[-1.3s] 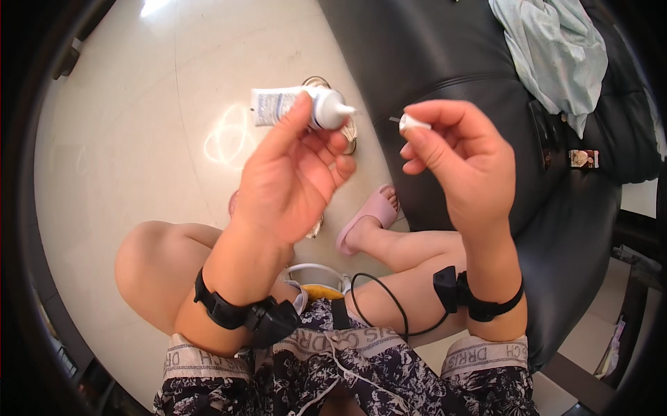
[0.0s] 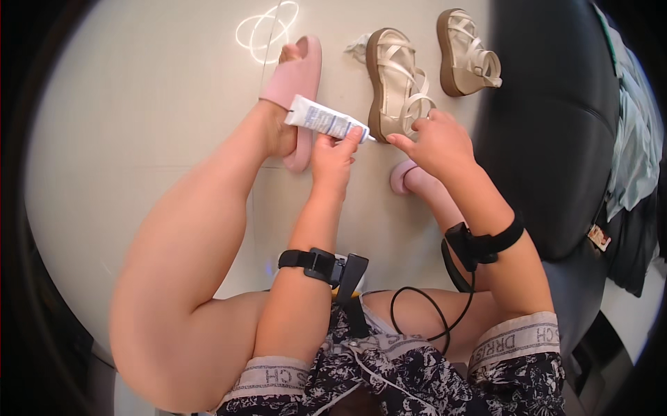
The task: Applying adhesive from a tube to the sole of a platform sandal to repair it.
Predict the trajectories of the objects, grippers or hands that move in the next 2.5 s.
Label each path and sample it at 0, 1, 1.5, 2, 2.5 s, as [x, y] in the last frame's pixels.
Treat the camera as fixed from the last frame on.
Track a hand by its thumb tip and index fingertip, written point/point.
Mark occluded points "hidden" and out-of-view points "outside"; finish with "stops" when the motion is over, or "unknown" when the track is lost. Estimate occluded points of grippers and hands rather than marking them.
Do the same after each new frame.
white adhesive tube: [328, 120] [329, 131] [332, 122] [339, 112] [362, 84]
left hand: [354, 122]/[346, 123] [359, 132]/[348, 127] [360, 127]/[347, 121] [357, 104]/[359, 108] [359, 76]/[377, 79]
right hand: [396, 138]/[421, 134] [400, 121]/[406, 125] [397, 125]/[403, 129] [438, 93]/[420, 85] [461, 71]/[441, 71]

